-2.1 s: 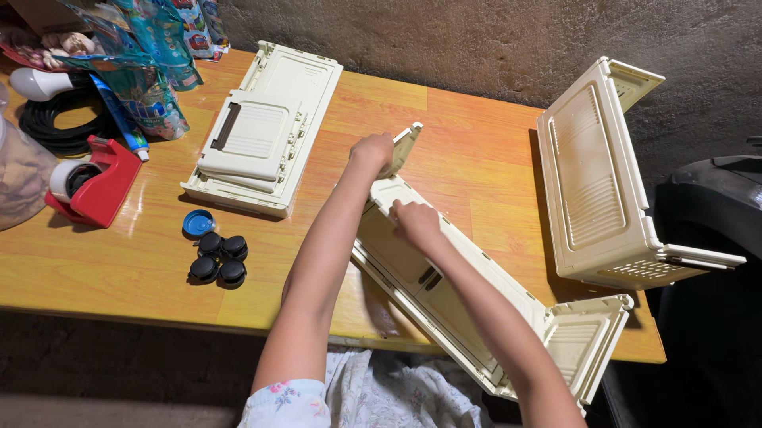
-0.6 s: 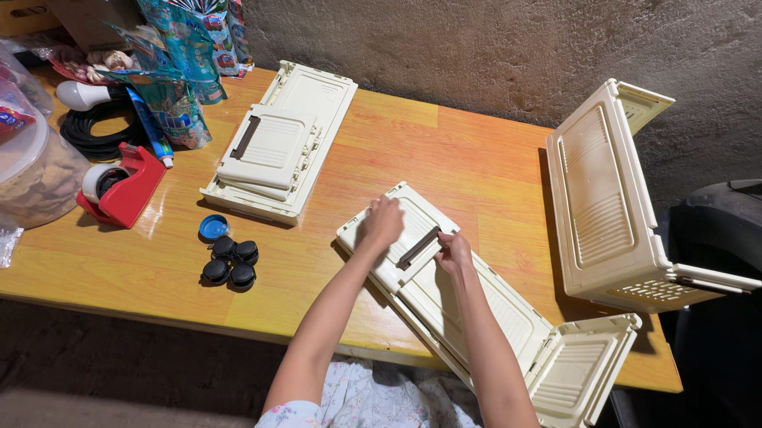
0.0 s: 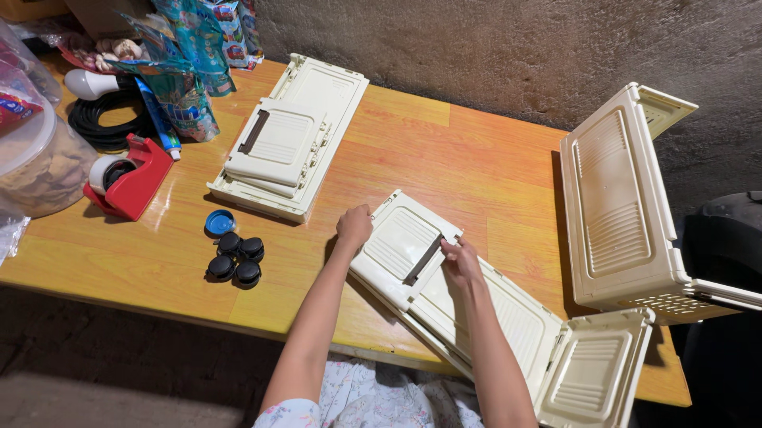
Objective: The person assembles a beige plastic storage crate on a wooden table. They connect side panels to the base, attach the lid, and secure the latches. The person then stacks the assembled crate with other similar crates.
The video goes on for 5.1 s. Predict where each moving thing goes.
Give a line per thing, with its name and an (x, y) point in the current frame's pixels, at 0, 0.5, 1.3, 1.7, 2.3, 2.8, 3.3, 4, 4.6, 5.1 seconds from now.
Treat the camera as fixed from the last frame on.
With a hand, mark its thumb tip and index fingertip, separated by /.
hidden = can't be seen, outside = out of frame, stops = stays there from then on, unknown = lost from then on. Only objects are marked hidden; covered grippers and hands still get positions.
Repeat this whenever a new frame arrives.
small beige side panel with dark handle: (405, 247) (397, 254) (396, 250) (394, 247) (399, 244) (403, 198) (407, 188) (390, 176) (383, 165) (385, 171)
left hand: (370, 217)/(368, 216) (381, 201)/(388, 197) (384, 205)/(389, 200) (381, 208)/(386, 205) (400, 215)/(399, 213) (374, 184)/(379, 185) (376, 183)/(379, 180) (374, 187)/(369, 182) (376, 196)/(370, 206) (381, 221)/(372, 220)
right hand: (443, 241)/(445, 232) (412, 200)/(413, 200) (395, 202)/(402, 203) (396, 197)/(401, 198) (413, 185)/(421, 179) (433, 205)/(458, 189) (433, 209)/(453, 188) (420, 214)/(431, 201) (423, 186)/(427, 179) (434, 207)/(430, 192)

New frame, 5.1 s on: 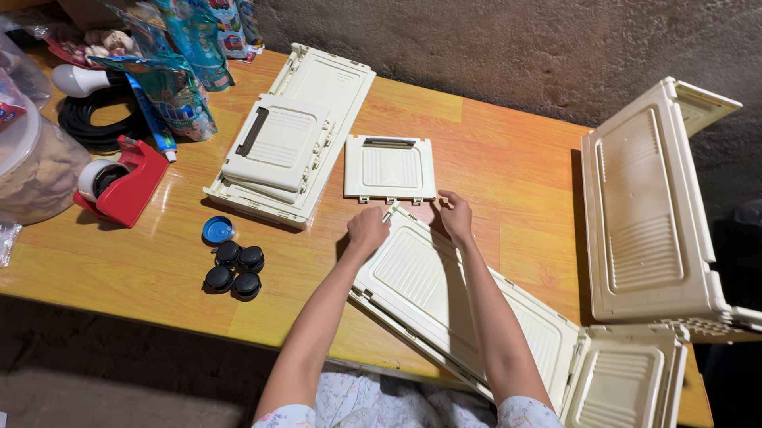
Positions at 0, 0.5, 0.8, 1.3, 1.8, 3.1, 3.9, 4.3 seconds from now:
small beige side panel with dark handle: (625, 383) (625, 383) (625, 383) (625, 383) (625, 383) (487, 282) (477, 284) (477, 275)
long beige ribbed panel: (462, 307) (461, 313) (465, 320) (437, 322) (412, 310) (409, 316) stops
beige crate frame with doors: (431, 352) (439, 366) (438, 372) (429, 376) (420, 360) stops
left hand: (388, 225)/(379, 223) (425, 247)/(430, 231) (495, 287)/(490, 259) (443, 268)/(432, 251) (419, 257)/(401, 245) (452, 241)/(440, 256) (511, 280)/(501, 262) (528, 339)/(527, 290)
right hand: (444, 210)/(440, 192) (494, 263)/(494, 269) (516, 279)/(508, 268) (501, 276)/(494, 260) (483, 278)/(482, 284) (556, 301)/(552, 306) (527, 279)/(529, 279) (531, 280)/(530, 277)

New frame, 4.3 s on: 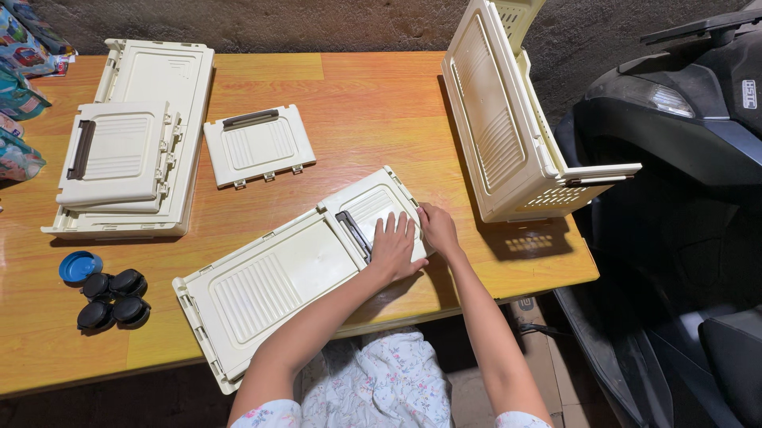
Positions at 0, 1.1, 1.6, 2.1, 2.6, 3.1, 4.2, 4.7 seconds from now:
small beige side panel with dark handle: (374, 221) (381, 222) (384, 227) (386, 217) (310, 184) (265, 152) (290, 170) (283, 169)
left hand: (424, 262)/(410, 219) (430, 256)/(420, 241) (408, 218)/(389, 200) (339, 189)/(328, 196) (260, 188)/(261, 204) (229, 175)/(213, 170) (267, 196)/(239, 182) (327, 235)/(309, 219)
right hand: (419, 209)/(419, 207) (438, 223)/(436, 222) (441, 224)/(438, 222) (441, 189)/(435, 192) (365, 194)/(365, 185) (316, 157)/(319, 152) (338, 183)/(350, 167) (359, 253)/(370, 226)

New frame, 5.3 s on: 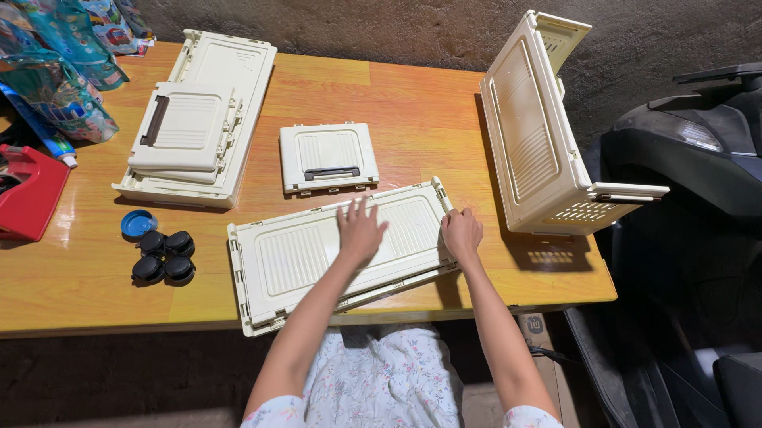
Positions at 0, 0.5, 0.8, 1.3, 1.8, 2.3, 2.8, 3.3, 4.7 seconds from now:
left hand: (386, 223)/(374, 205) (429, 275)/(420, 228) (433, 261)/(427, 232) (424, 216)/(414, 204) (410, 197)/(411, 189) (411, 194)/(409, 187) (418, 197)/(414, 188) (421, 201)/(415, 191) (409, 191)/(410, 191)
right hand: (443, 217)/(450, 218) (450, 215)/(452, 218) (450, 201)/(452, 206) (434, 196)/(446, 200) (434, 197)/(444, 199) (435, 195)/(442, 196) (439, 197)/(446, 199) (432, 207)/(445, 199) (423, 205)/(428, 196)

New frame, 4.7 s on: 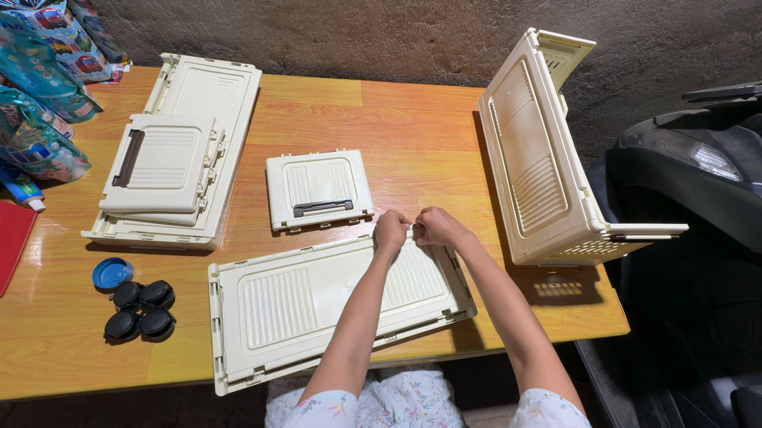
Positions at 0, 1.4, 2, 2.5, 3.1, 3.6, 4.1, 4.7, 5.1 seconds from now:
long beige ribbed panel: (339, 300) (337, 293) (342, 296) (349, 286) (339, 294) (339, 293) (337, 297) (343, 293) (346, 293)
beige crate frame with doors: (371, 342) (371, 342) (371, 342) (371, 342) (371, 342) (371, 342) (371, 342) (354, 349) (352, 354)
left hand: (407, 224)/(408, 223) (405, 222)/(411, 219) (449, 310)/(450, 282) (462, 300)/(456, 287) (410, 219)/(408, 222) (408, 218)/(404, 219) (405, 217)/(404, 219) (393, 236)/(392, 227) (384, 240)/(387, 227)
right hand: (423, 241)/(427, 231) (446, 232)/(447, 232) (461, 246)/(461, 248) (444, 230)/(451, 226) (436, 235)/(441, 227) (436, 237)/(439, 227) (436, 240)/(440, 228) (442, 234)/(450, 225) (392, 219)/(398, 220)

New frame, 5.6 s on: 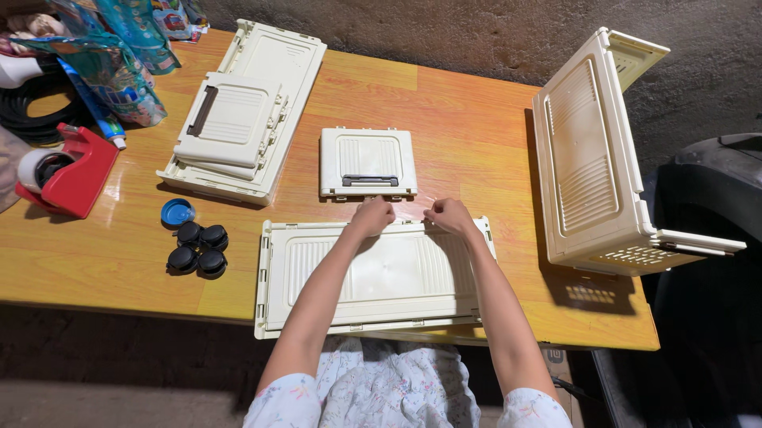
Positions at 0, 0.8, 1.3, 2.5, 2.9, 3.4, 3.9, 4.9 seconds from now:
long beige ribbed panel: (375, 273) (379, 273) (378, 272) (393, 268) (400, 268) (405, 270) (401, 268) (395, 261)
left hand: (393, 218)/(392, 218) (388, 221)/(389, 220) (386, 218)/(384, 221) (361, 222)/(361, 218) (362, 216)/(365, 214) (339, 209)/(339, 208) (310, 205)/(310, 203) (308, 178)/(309, 197)
right hand: (426, 212)/(436, 219) (410, 230)/(421, 229) (400, 232)/(405, 223) (389, 232)/(393, 222) (371, 227)/(382, 211) (366, 228)/(374, 219) (330, 228)/(347, 218) (319, 213)/(334, 206)

